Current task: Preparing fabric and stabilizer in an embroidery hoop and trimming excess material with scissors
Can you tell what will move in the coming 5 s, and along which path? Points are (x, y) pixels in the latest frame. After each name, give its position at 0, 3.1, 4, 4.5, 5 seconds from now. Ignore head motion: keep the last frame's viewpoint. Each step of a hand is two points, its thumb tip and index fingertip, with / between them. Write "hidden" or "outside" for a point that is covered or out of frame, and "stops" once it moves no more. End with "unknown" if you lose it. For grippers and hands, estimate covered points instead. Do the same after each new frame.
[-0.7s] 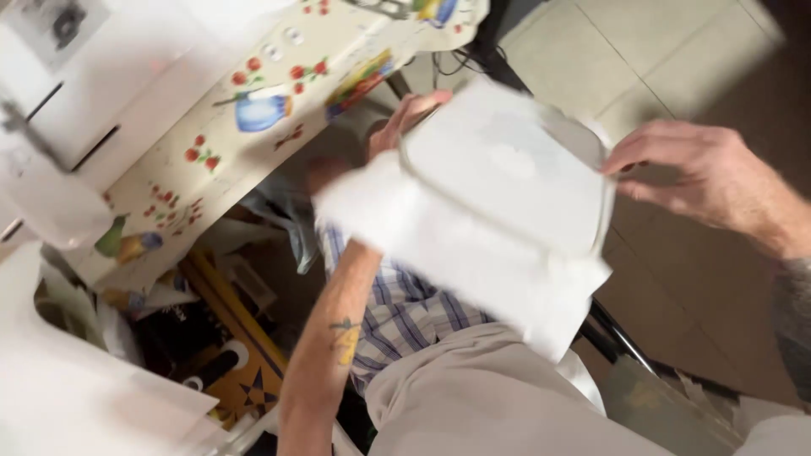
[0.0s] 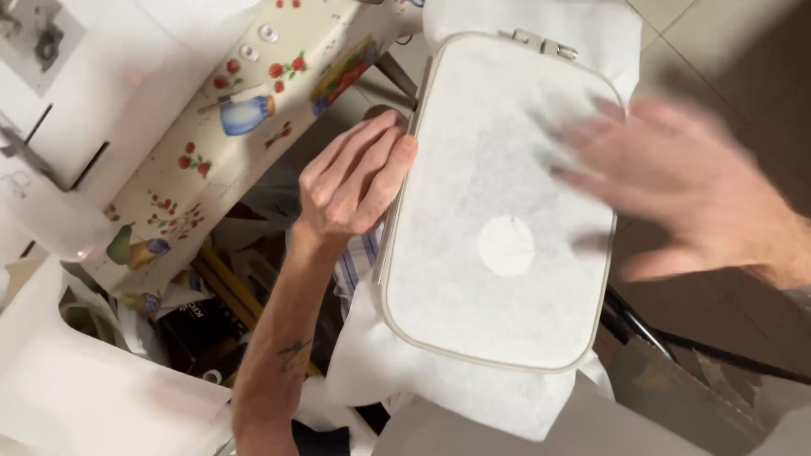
embroidery hoop with white stabilizer and black fabric: (502, 203) (435, 216) stops
small metal thread snips: hidden (476, 147) (437, 243) (431, 247) (430, 246)
left hand: (408, 135)/(410, 140) (410, 265)/(399, 262) (394, 266)/(398, 261) (394, 257)/(395, 262) (399, 259)/(400, 262)
right hand: (628, 281)/(558, 172) (475, 153)/(479, 156) (432, 255)/(421, 233) (429, 260)/(418, 239) (428, 257)/(415, 238)

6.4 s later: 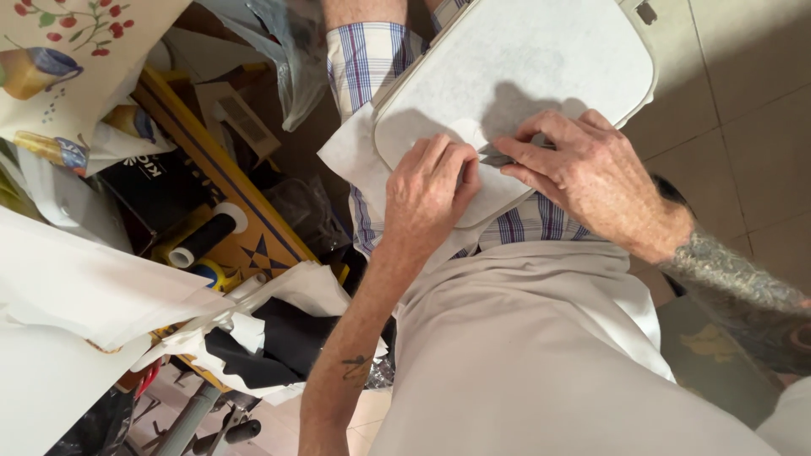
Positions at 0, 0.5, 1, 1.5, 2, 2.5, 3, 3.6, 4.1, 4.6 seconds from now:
small metal thread snips: (514, 153) (511, 153) (560, 161) (544, 179) (576, 118) (539, 120) (537, 120) stops
left hand: (464, 154)/(466, 165) (466, 155)/(468, 168) (266, 103)/(271, 102) (246, 39)/(250, 22) (391, 118)/(393, 110) (469, 118)/(475, 139) (471, 126)/(469, 123) (477, 117)/(478, 130) (478, 128)/(483, 123) (477, 117)/(478, 131)
right hand: (508, 171)/(498, 137) (503, 164)/(495, 146) (543, 174)/(532, 136) (540, 199)/(523, 156) (561, 141)/(560, 98) (532, 139)/(527, 101) (523, 137)/(519, 100) (524, 138)/(523, 100) (530, 141)/(529, 100) (523, 142)/(521, 103)

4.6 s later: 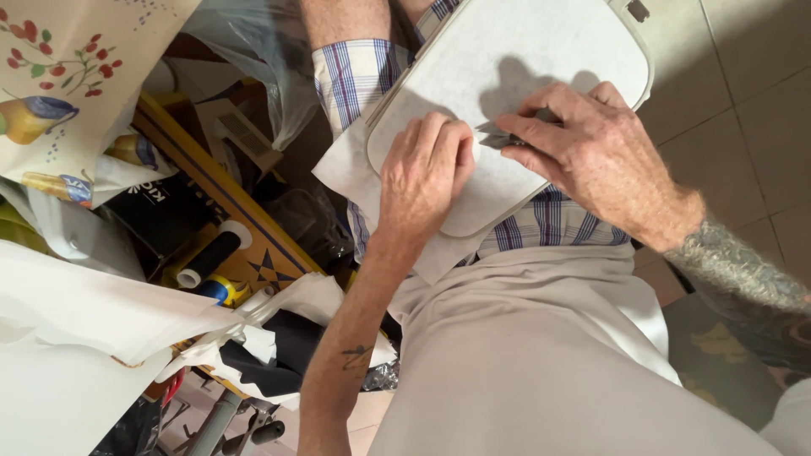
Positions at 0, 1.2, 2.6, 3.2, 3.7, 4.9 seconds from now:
small metal thread snips: (514, 133) (514, 137) (526, 150) (560, 130) (570, 131) (542, 161)
left hand: (458, 130)/(459, 144) (454, 131)/(458, 142) (234, 57)/(239, 47) (367, 130)/(355, 110) (565, 264)/(555, 200) (476, 175)/(461, 174)
right hand: (505, 153)/(501, 113) (506, 159)/(499, 126) (520, 167)/(513, 127) (547, 154)/(547, 111) (560, 154)/(561, 113) (527, 175)/(518, 142)

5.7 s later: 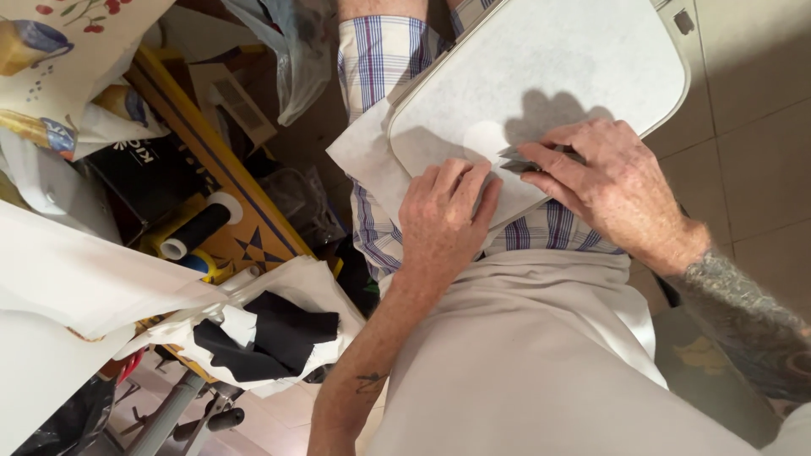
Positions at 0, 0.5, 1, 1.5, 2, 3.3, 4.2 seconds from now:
embroidery hoop with white stabilizer and black fabric: (537, 99) (536, 99) (540, 102) (543, 100) (516, 119) (516, 119) (594, 116)
small metal thread snips: (537, 160) (536, 159) (536, 163) (539, 164) (570, 165) hidden hidden
left hand: (491, 177)/(485, 172) (490, 174)/(486, 171) (486, 166)/(488, 178) (487, 167)/(492, 180) (255, 56)/(260, 49) (380, 233)/(410, 205) (421, 210)/(380, 196)
right hand: (525, 179)/(523, 145) (522, 177)/(521, 145) (523, 180)/(524, 146) (527, 176)/(518, 151) (557, 191)/(558, 145) outside (788, 109)/outside

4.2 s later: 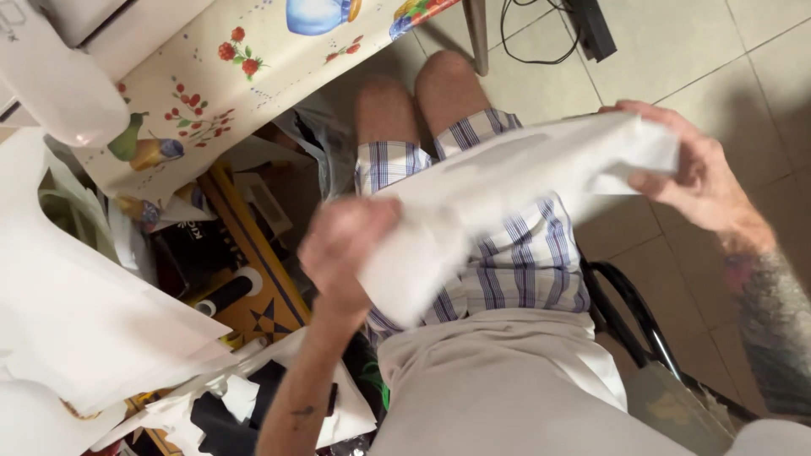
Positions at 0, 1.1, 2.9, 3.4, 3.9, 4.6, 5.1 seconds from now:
embroidery hoop with white stabilizer and black fabric: (513, 177) (481, 157) (670, 276) (703, 324) (554, 116) (439, 186) (432, 185)
left hand: (415, 230)/(391, 216) (364, 168)/(354, 176) (780, 141)/outside outside unknown
right hand: (637, 181)/(632, 113) (632, 68)/(643, 31) outside/(778, 95) unknown

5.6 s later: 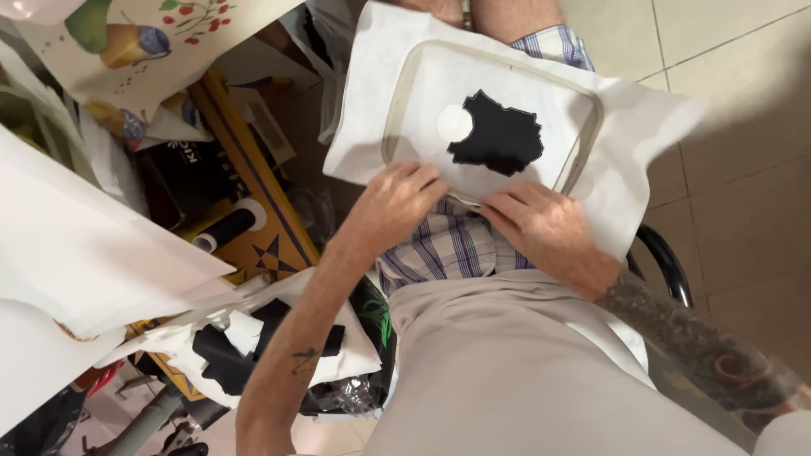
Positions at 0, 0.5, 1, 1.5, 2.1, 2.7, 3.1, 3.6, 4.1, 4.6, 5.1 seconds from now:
embroidery hoop with white stabilizer and black fabric: (492, 127) (498, 135) (498, 134) (499, 137) (502, 138) (500, 137) (503, 140) (499, 139) (504, 136) (496, 136) (493, 140)
left hand: (439, 188)/(441, 191) (455, 204)/(454, 202) (457, 198)/(456, 196) (467, 204)/(465, 199) (492, 77)/(502, 37) (481, 62)/(485, 78) (482, 67)/(491, 83) (476, 71)/(486, 85) (480, 66)/(495, 73) (474, 71)/(487, 75) (463, 73)/(480, 80)
right hand: (485, 210)/(487, 203) (497, 206)/(500, 203) (500, 200)/(506, 202) (502, 206)/(503, 202) (535, 86)/(539, 45) (528, 74)/(529, 69) (535, 79)/(536, 66) (552, 75)/(552, 77) (698, 102)/(684, 69) (660, 123)/(637, 96) (637, 126)/(610, 107)

